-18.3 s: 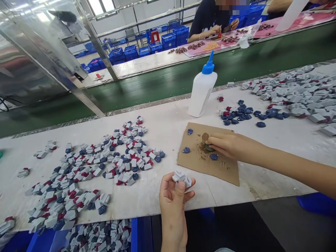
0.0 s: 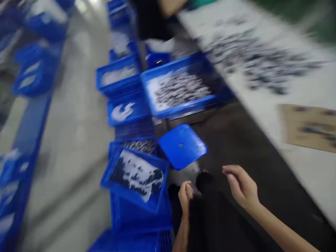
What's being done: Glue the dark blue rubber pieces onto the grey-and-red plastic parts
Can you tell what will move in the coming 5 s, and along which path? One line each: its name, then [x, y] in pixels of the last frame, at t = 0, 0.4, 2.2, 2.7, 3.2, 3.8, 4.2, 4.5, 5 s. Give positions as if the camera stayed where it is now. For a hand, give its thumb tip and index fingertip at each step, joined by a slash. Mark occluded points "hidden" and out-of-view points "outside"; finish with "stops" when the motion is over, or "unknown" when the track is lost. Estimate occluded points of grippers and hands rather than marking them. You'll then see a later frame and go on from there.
handful of dark blue rubber pieces: hidden hidden [132, 194] [120, 201] [98, 213] outside outside outside hidden
left hand: [188, 185]/[190, 185] [132, 194]/[131, 193] [110, 236]/[112, 235] unknown
right hand: [227, 179]/[223, 172] [137, 187]/[137, 185] [128, 186]/[129, 188] unknown

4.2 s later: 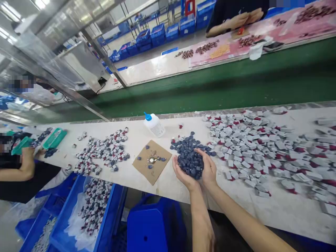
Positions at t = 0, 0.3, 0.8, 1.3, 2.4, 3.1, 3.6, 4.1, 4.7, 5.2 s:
handful of dark blue rubber pieces: hidden hidden hidden outside outside outside hidden [161, 201] [191, 159] hidden
left hand: [177, 165]/[176, 156] [174, 180]/[171, 169] outside outside unknown
right hand: [204, 156]/[197, 151] [203, 164]/[201, 155] outside outside outside outside unknown

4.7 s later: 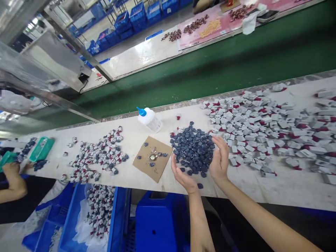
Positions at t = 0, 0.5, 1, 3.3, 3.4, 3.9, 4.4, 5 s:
left hand: [174, 168]/[172, 156] outside outside outside outside outside outside outside
right hand: [215, 151]/[209, 140] outside outside unknown

